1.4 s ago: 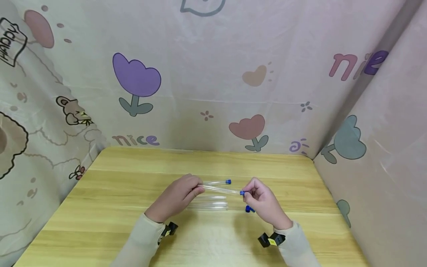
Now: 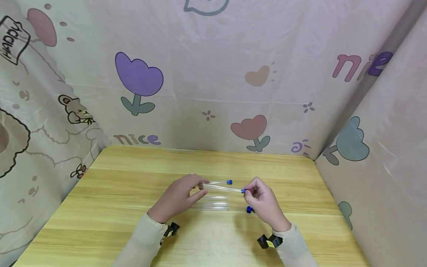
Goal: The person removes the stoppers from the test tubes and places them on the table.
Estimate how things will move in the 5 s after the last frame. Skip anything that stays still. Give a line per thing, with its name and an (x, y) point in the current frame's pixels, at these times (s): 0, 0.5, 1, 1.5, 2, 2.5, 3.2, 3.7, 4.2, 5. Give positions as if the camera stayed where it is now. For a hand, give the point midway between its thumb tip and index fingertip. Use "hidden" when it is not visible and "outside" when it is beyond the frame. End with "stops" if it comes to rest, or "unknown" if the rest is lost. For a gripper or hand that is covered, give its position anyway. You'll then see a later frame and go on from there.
clear test tube: (221, 188) (218, 189) (217, 189) (216, 191) (214, 187) (210, 190) (207, 191) (207, 193) (208, 198) (208, 197)
blue stopper: (244, 191) (243, 189) (242, 189) (242, 190) (245, 188) (245, 187) (245, 186) (247, 186) (252, 190) (253, 198)
left hand: (204, 190) (203, 191) (202, 191) (202, 194) (200, 191) (197, 193) (193, 193) (196, 196) stops
right hand: (241, 193) (238, 192) (237, 192) (237, 193) (241, 190) (241, 190) (240, 189) (243, 188) (250, 192) (250, 199)

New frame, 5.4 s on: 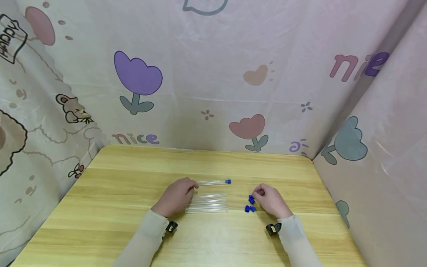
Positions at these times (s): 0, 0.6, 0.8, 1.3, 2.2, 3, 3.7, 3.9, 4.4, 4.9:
clear test tube: (209, 182) (209, 182) (209, 182) (209, 182) (201, 186) (203, 169) (223, 184) stops
blue stopper: (228, 182) (228, 182) (228, 182) (228, 182) (220, 181) (224, 161) (250, 183) (253, 184) (251, 186) (249, 186)
left hand: (191, 190) (186, 179) (186, 181) (192, 190) (182, 189) (182, 178) (196, 187) stops
right hand: (250, 195) (246, 183) (244, 185) (242, 186) (243, 183) (242, 185) (241, 185) (245, 185) stops

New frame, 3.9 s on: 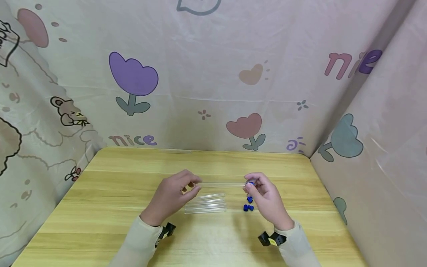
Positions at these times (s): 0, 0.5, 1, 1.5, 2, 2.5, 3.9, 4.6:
left hand: (195, 187) (197, 188) (196, 188) (196, 190) (188, 194) (197, 187) (188, 193) (195, 184)

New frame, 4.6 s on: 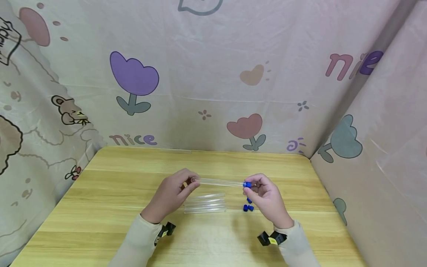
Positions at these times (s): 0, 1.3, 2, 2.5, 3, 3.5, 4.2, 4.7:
clear test tube: (220, 182) (218, 184) (217, 181) (211, 177) (205, 189) stops
left hand: (195, 184) (188, 188) (194, 181) (190, 179) (187, 186) (184, 190) stops

